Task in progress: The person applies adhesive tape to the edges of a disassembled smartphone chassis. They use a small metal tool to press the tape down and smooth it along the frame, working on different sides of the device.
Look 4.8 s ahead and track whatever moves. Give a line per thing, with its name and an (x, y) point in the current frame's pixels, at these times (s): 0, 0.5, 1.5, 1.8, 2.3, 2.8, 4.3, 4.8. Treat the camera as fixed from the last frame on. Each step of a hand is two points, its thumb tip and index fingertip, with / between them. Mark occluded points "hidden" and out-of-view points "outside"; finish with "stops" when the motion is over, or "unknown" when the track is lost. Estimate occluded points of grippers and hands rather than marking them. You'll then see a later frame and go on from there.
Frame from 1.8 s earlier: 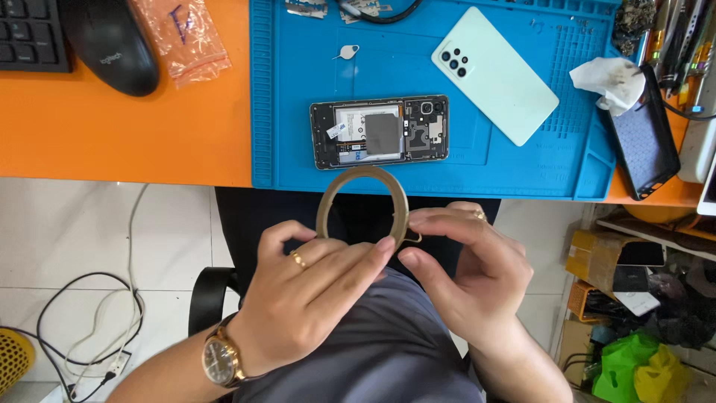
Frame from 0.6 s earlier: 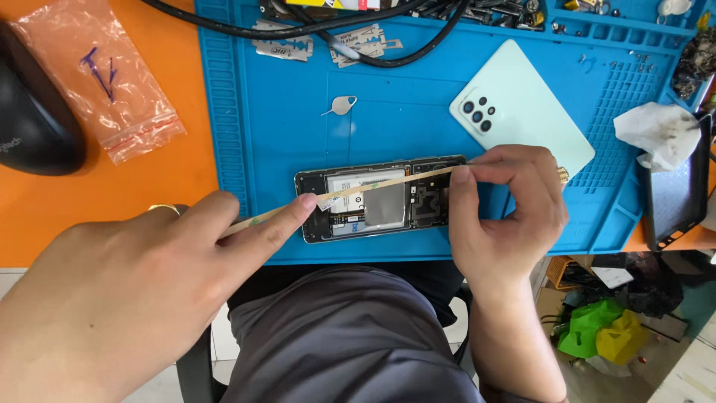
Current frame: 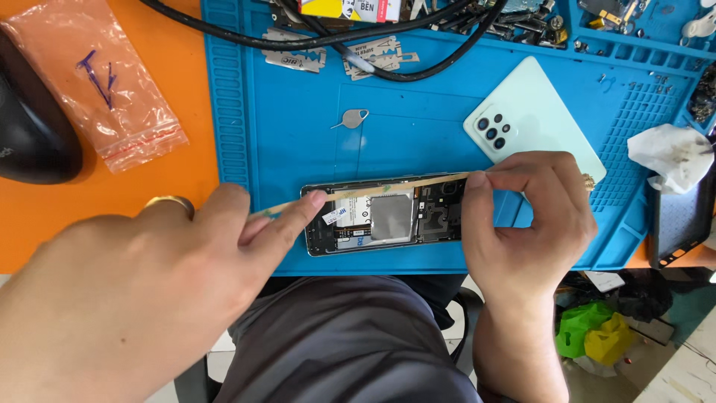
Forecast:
left hand: (206, 247)/(303, 198) (201, 245)/(302, 190) (189, 234)/(294, 185) (188, 232)/(295, 180) (204, 233)/(296, 182) (247, 224)/(299, 185) (191, 233)/(299, 175) (241, 226)/(302, 180)
right hand: (482, 169)/(487, 188) (479, 174)/(482, 191) (477, 178)/(482, 190) (477, 177)/(482, 189) (475, 174)/(487, 199) (523, 202)/(519, 197) (515, 203)/(466, 181) (424, 218)/(384, 191)

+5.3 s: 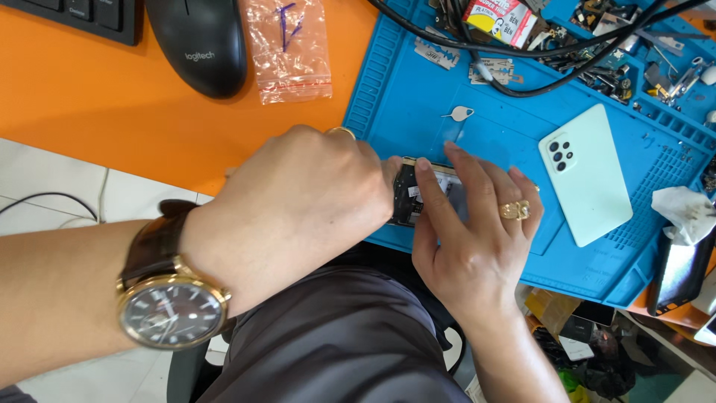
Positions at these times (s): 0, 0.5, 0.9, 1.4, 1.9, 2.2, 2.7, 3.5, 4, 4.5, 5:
opened smartphone chassis: (447, 197) (447, 197) (447, 197) (447, 197) (447, 197) (447, 197) (447, 197) (447, 197) (447, 197) (452, 186) (458, 177)
left hand: (349, 177)/(351, 189) (318, 193)/(382, 161) (350, 204)/(403, 152) (356, 211)/(400, 164) (320, 200)/(370, 145) (344, 209)/(384, 159) (340, 194)/(390, 153) (335, 193)/(384, 153) (334, 194)/(365, 153) (342, 199)/(364, 168) (345, 191)/(369, 172)
right hand: (435, 195)/(419, 169) (420, 194)/(409, 172) (476, 218)/(455, 180) (648, 257)/(663, 223) outside outside (522, 75)/(523, 70) (516, 64)/(521, 64) (560, 67)/(553, 58) (626, 74)/(601, 74) (404, 200)/(405, 199)

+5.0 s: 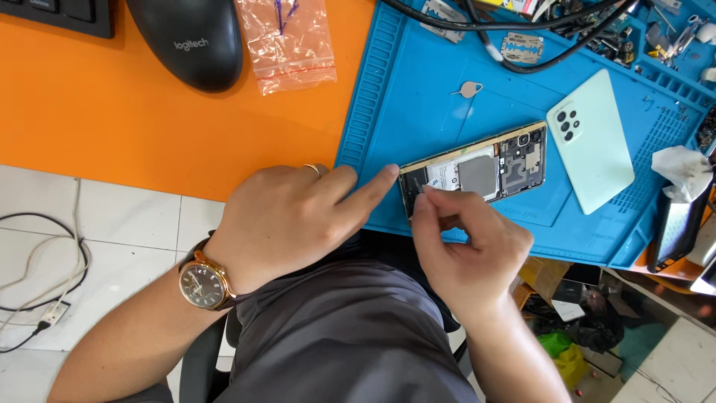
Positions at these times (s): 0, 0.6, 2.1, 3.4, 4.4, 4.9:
roll of thin tan adhesive tape: hidden hidden hidden hidden (417, 318) (406, 305)
small metal scalpel blade: (420, 186) (414, 182) (407, 185) hidden (605, 244) (605, 244)
left hand: (363, 194)/(388, 173) (355, 189)/(387, 174) (371, 198)/(387, 174) (330, 200)/(336, 212) (474, 352)/(462, 331) (471, 335)/(463, 325)
right hand: (427, 199)/(427, 197) (419, 190)/(413, 198) (413, 193)/(402, 214) (429, 255)/(428, 243) (514, 325)/(452, 301) (477, 316)/(459, 305)

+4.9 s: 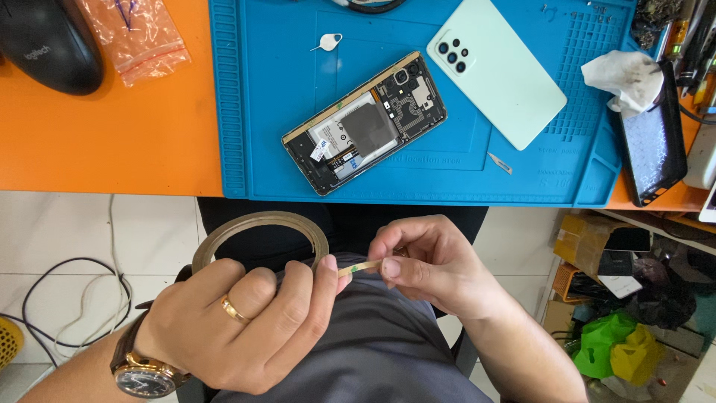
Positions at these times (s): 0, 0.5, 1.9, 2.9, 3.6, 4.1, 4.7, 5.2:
roll of thin tan adhesive tape: (261, 253) (283, 248) hidden hidden hidden hidden hidden hidden
left hand: (347, 279)/(333, 268) (322, 254)/(347, 233) (278, 228)/(326, 199) (278, 229)/(324, 201) (278, 231)/(322, 203) (275, 229)/(322, 200) (270, 233)/(321, 203) (270, 235)/(321, 202)
right hand: (383, 267)/(375, 262) (460, 176)/(464, 185) (447, 112)/(453, 121) (446, 107)/(454, 113) (444, 111)/(451, 115) (444, 110)/(452, 116) (476, 83)/(491, 90) (452, 135)/(439, 105)

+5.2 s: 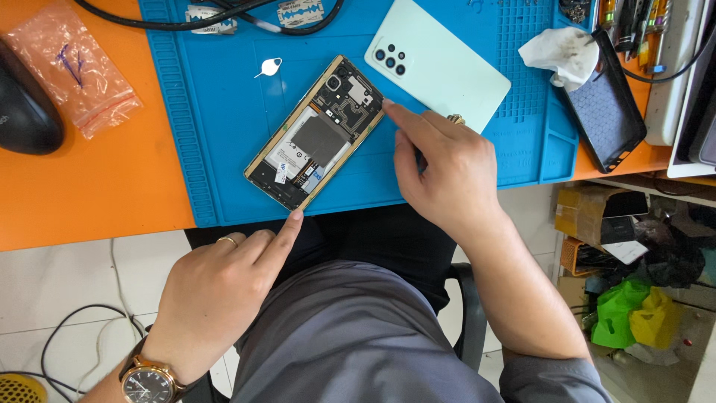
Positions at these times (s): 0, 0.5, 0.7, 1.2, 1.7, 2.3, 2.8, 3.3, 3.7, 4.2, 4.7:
small metal scalpel blade: hidden (452, 149) (450, 152) (421, 112) (392, 102) (391, 101) (390, 105) (391, 106) (393, 100) (392, 101) (391, 108)
left hand: (252, 253)/(296, 215) (310, 247)/(301, 204) (327, 270)/(318, 172) (353, 254)/(346, 147) (358, 242)/(356, 142) stops
right hand: (404, 131)/(387, 105) (461, 158)/(466, 147) (461, 160)/(466, 158) (431, 123)/(445, 96) (402, 115)/(400, 114) (403, 116)/(400, 115) (401, 123)/(397, 126) (403, 123)/(399, 125) (406, 114)/(402, 114) (405, 113)/(402, 114) (404, 126)/(400, 129)

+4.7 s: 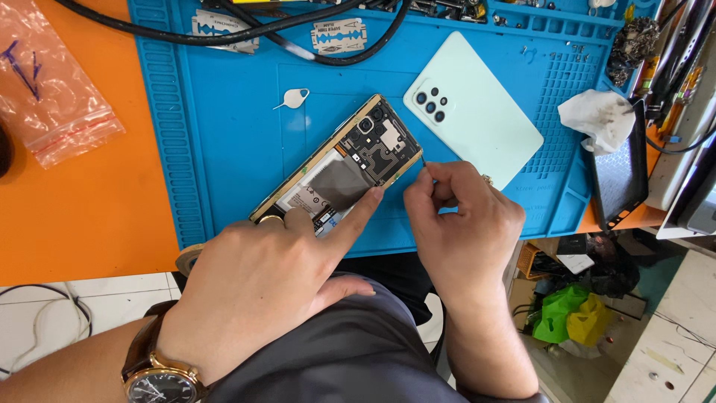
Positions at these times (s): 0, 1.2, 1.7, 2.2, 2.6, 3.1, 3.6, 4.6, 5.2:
small metal scalpel blade: (424, 161) hidden hidden hidden (438, 195) (438, 195) (438, 195) hidden hidden
left hand: (373, 298)/(376, 192) (371, 296)/(378, 191) (369, 296)/(375, 193) (370, 296)/(374, 191) (369, 294)/(373, 194) (371, 292)/(374, 192) (368, 289)/(374, 190) (372, 284)/(381, 192) (335, 289)/(319, 232)
right hand: (431, 177)/(426, 181) (443, 164)/(436, 161) (445, 173)/(442, 173) (428, 147)/(426, 148) (454, 141)/(447, 151) (430, 145)/(424, 146) (537, 197)/(520, 218) (446, 187)/(425, 148) (450, 182)/(423, 144)

